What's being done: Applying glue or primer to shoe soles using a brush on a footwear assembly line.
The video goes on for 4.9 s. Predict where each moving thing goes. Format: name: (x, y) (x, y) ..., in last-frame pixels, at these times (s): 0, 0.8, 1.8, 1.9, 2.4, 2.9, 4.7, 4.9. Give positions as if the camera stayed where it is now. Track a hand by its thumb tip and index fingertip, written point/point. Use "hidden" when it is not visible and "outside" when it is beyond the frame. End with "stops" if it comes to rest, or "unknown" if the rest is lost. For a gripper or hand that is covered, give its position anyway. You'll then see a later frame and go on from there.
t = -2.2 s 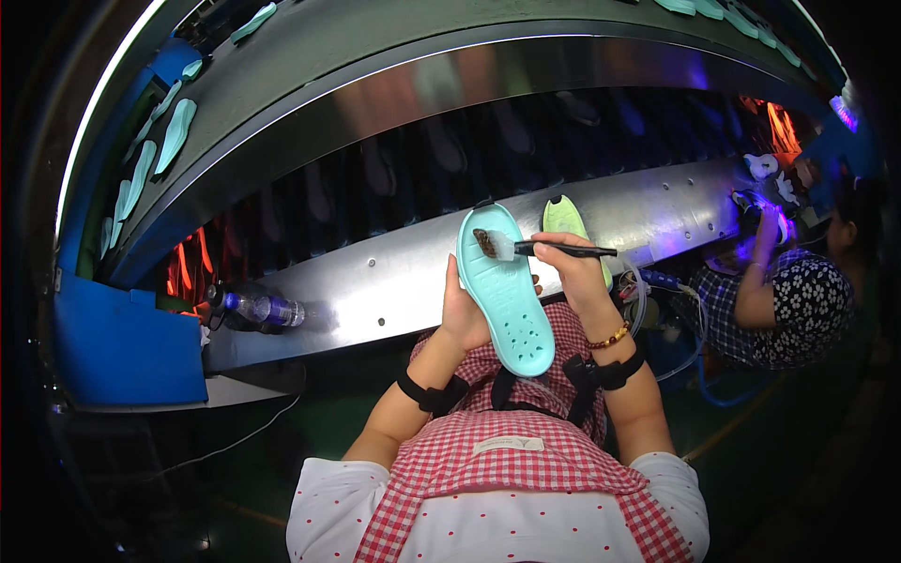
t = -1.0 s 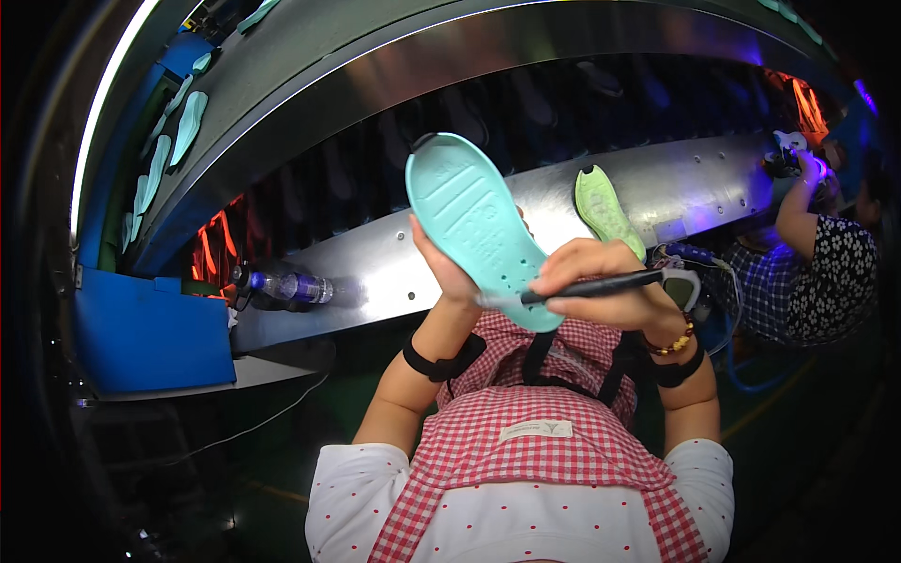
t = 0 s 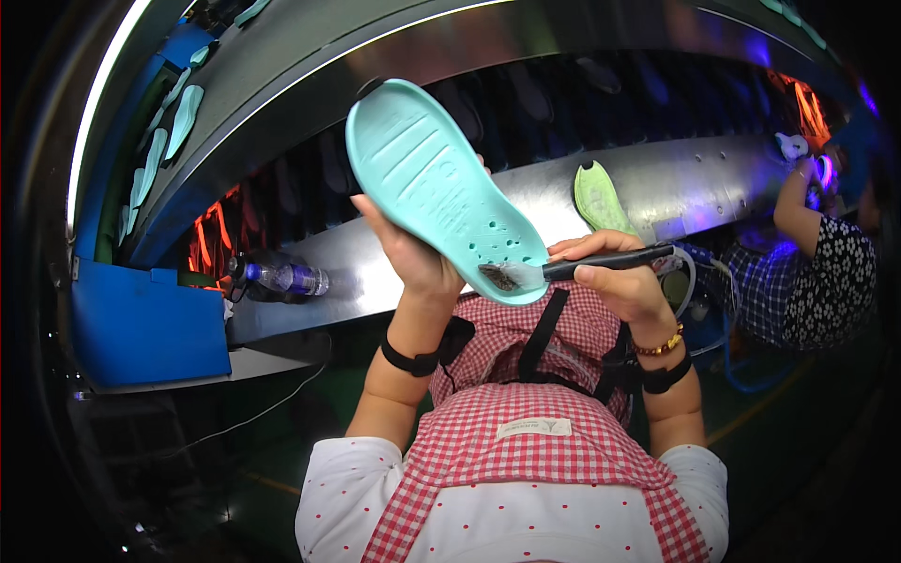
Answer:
black-handled glue brush: (577, 266) (586, 310) (568, 256) (549, 252) (538, 313) (554, 282) (560, 308) (576, 294)
turquoise shoe sole: (443, 193) (552, 251) (483, 250) (486, 246) (457, 238) (431, 206) (523, 254) (523, 256)
left hand: (359, 207)/(440, 152) (505, 235)/(542, 234) (412, 212)/(496, 191) (408, 217)/(490, 193) (382, 216)/(467, 176) (359, 195)/(432, 159) (480, 221)/(514, 227) (482, 233)/(511, 239)
right hand: (579, 276)/(566, 258) (589, 319)/(574, 306) (557, 269)/(550, 247) (543, 264)/(535, 243) (526, 313)/(514, 294) (553, 297)/(545, 273) (561, 315)/(543, 307) (579, 306)/(556, 299)

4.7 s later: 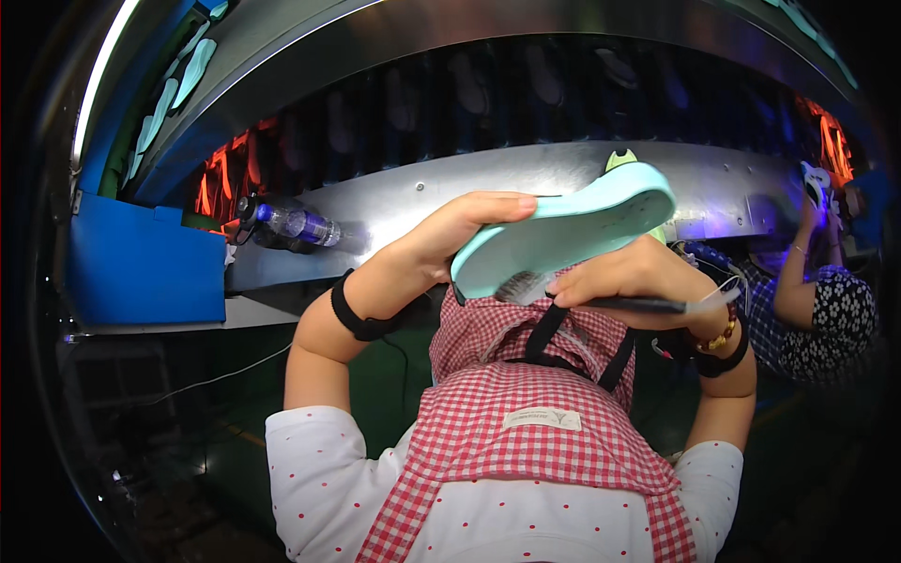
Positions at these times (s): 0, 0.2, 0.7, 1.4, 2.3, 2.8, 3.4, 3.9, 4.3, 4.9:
black-handled glue brush: (598, 300) (613, 288) (634, 208) (640, 214) (650, 233) (670, 208) (588, 198) (589, 275) (600, 232) (603, 253)
turquoise shoe sole: (563, 236) (562, 238) (557, 214) (230, 12) (230, 29) stops
turquoise shoe sole: hidden hidden outside outside outside outside (537, 235) (509, 219) (528, 217) (468, 175)
left hand: (528, 197)/(557, 206) (527, 209)/(551, 218) (514, 201)/(552, 207) (211, 72)/(252, 30) outside (433, 30)/(442, 16) (476, 201)/(552, 197) (453, 189)/(529, 183) (453, 183)/(542, 172) (378, 180)/(474, 128)
right hand: (597, 307)/(582, 297) (614, 299)/(593, 289) (630, 212)/(622, 195) (653, 218)/(644, 200) (652, 235)/(648, 219) (671, 213)/(669, 198) (580, 201)/(577, 186) (575, 279)/(565, 261) (581, 245)/(572, 224) (595, 277)/(588, 252)

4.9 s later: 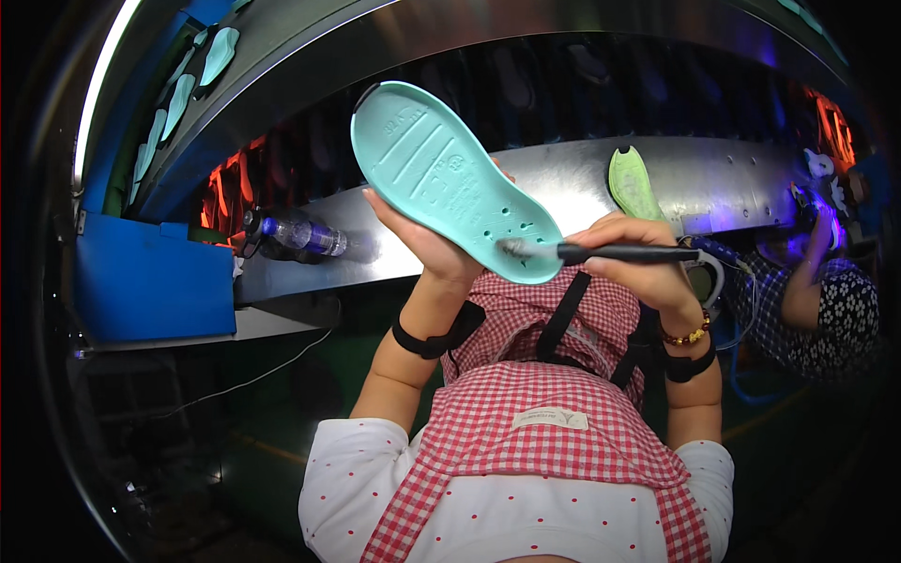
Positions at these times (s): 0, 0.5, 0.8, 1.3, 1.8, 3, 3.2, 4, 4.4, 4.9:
black-handled glue brush: (594, 253) (579, 276) (594, 298) (614, 281) (614, 298) (601, 293) (596, 244) (599, 245) (613, 275) (634, 262)
turquoise shoe sole: (450, 183) (509, 155) (568, 194) (554, 246) (495, 222) (461, 183) (470, 163) (509, 113) (585, 182) (566, 218)
left hand: (364, 194)/(456, 135) (456, 193)/(523, 174) (490, 186)/(545, 193) (502, 217)/(533, 228) (411, 201)/(464, 190) (368, 175)/(466, 123) (397, 168)/(477, 128) (440, 145)/(504, 122) (519, 161)/(561, 172) (526, 197)/(547, 210)
right hand: (587, 278)/(578, 253) (576, 286)/(566, 262) (591, 316)/(575, 294) (614, 303)/(598, 290) (613, 311)/(600, 290) (599, 300)/(586, 277) (603, 253)/(587, 234) (593, 269)/(580, 247) (610, 294)/(595, 278) (636, 275)/(615, 261)

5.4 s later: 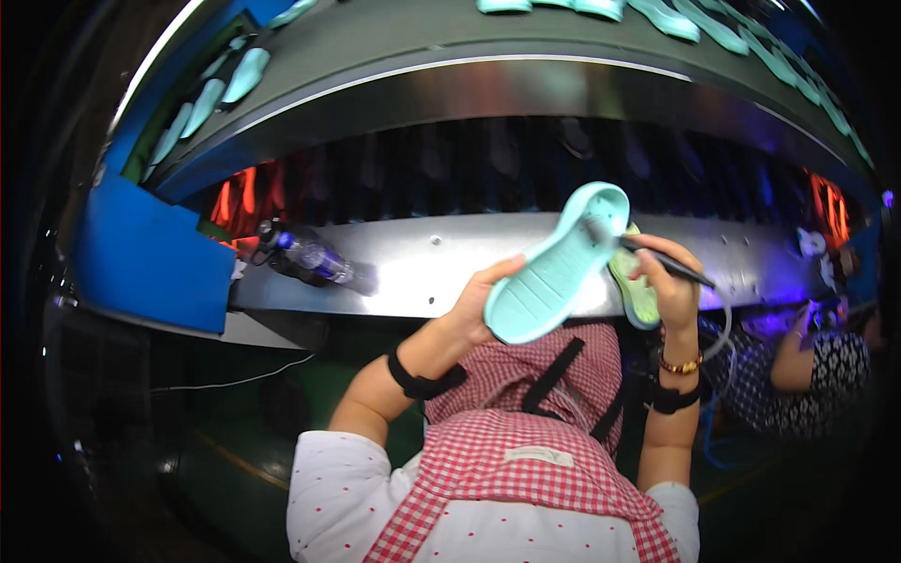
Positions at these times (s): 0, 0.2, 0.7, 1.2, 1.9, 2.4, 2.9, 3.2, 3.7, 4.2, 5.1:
black-handled glue brush: (648, 253) (613, 291) (636, 285) (643, 303) (638, 289) (582, 271) (602, 288) (600, 312) (618, 318) (603, 334) (636, 360)
turquoise shoe sole: (559, 263) (547, 250) (301, 48) stops
turquoise shoe sole: (504, 4) (504, 4) (504, 4) outside (496, 280) (554, 311) (546, 307) (536, 278) (504, 245) (564, 226) (578, 316)
left hand: (522, 260)/(556, 266) (507, 247)/(543, 247) (304, 52)/(331, 50) (494, 19)/(468, 5) (453, 256)/(517, 262) (501, 269)/(560, 268) (481, 255)/(559, 260) (459, 246)/(549, 240) (400, 240)/(503, 196) (487, 254)/(547, 240) (528, 295)/(554, 298)
right hand: (643, 255)/(641, 238) (619, 294)/(615, 275) (642, 287)/(636, 269) (641, 307)/(642, 289) (643, 291)/(640, 273) (569, 276)/(570, 262) (585, 309)/(579, 291) (588, 330)/(581, 312) (607, 343)/(604, 324) (599, 347)/(592, 325) (632, 378)/(625, 365)

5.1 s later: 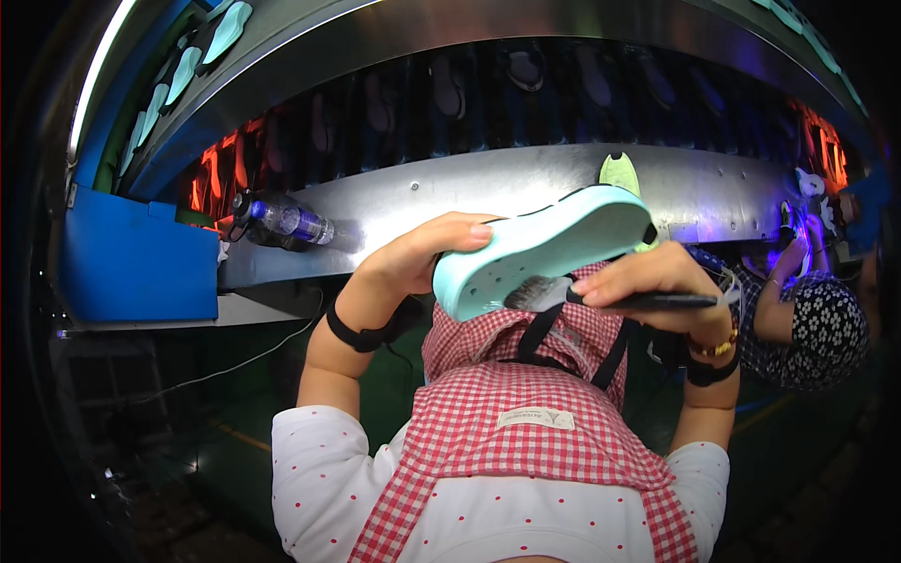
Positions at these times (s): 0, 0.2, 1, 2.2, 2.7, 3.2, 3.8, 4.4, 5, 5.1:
black-handled glue brush: (612, 297) (620, 271) (557, 320) (580, 256) (593, 265) (590, 298) (618, 313) (668, 200) (634, 235) (639, 234)
turquoise shoe sole: (542, 251) (532, 243) (475, 212) (493, 153) (521, 139) (590, 184) (558, 247) (568, 221) outside (268, 9)
left hand: (482, 233)/(519, 235) (442, 219)/(490, 221) (408, 194)/(489, 172) (409, 190)/(494, 152) (442, 177)/(514, 146) (502, 178)/(557, 177) (531, 224)/(550, 232) (538, 210)/(569, 215) (236, 35)/(283, 16) (255, 12)/(293, 9)
right hand: (611, 317)/(600, 303) (612, 300)/(605, 282) (552, 314)/(547, 301) (586, 267)/(573, 247) (585, 279)/(576, 256) (589, 312)/(580, 300) (618, 321)/(595, 311) (656, 204)/(652, 189) (641, 238)/(635, 224) (643, 235)/(638, 221)

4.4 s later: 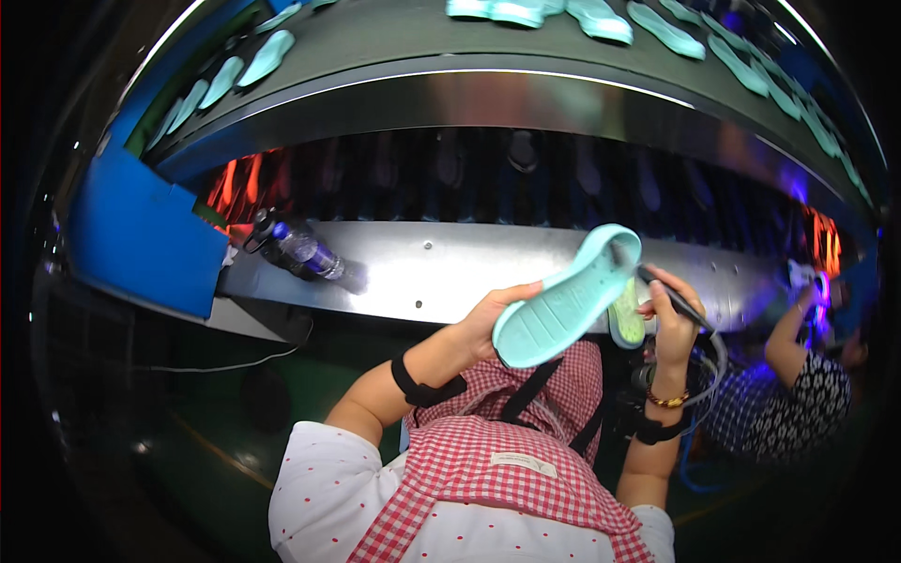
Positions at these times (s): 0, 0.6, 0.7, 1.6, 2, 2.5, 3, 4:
black-handled glue brush: (662, 287) (626, 317) (631, 318) (629, 316) (642, 314) (657, 303) (602, 281) (587, 333)
turquoise shoe sole: (567, 298) (327, 20) (332, 35) hidden hidden hidden hidden hidden
turquoise shoe sole: (472, 7) (472, 7) (472, 7) (589, 2) (629, 29) (567, 97) (547, 299) (526, 287)
turquoise shoe sole: (521, 11) (521, 11) (521, 11) (633, 19) (674, 38) stops
left hand: (542, 285)/(568, 293) (299, 53)/(344, 47) (321, 35)/(353, 43) (639, 50)/(612, 33) (614, 50)/(602, 34) (527, 155)/(536, 132) (493, 257)/(565, 270) (481, 245)/(544, 251)
right hand: (650, 290)/(649, 276) (632, 321)/(629, 307) (634, 318)/(631, 305) (632, 315)/(627, 307) (657, 311)/(642, 304) (661, 306)/(655, 290) (604, 285)/(601, 269) (573, 337)/(568, 320)

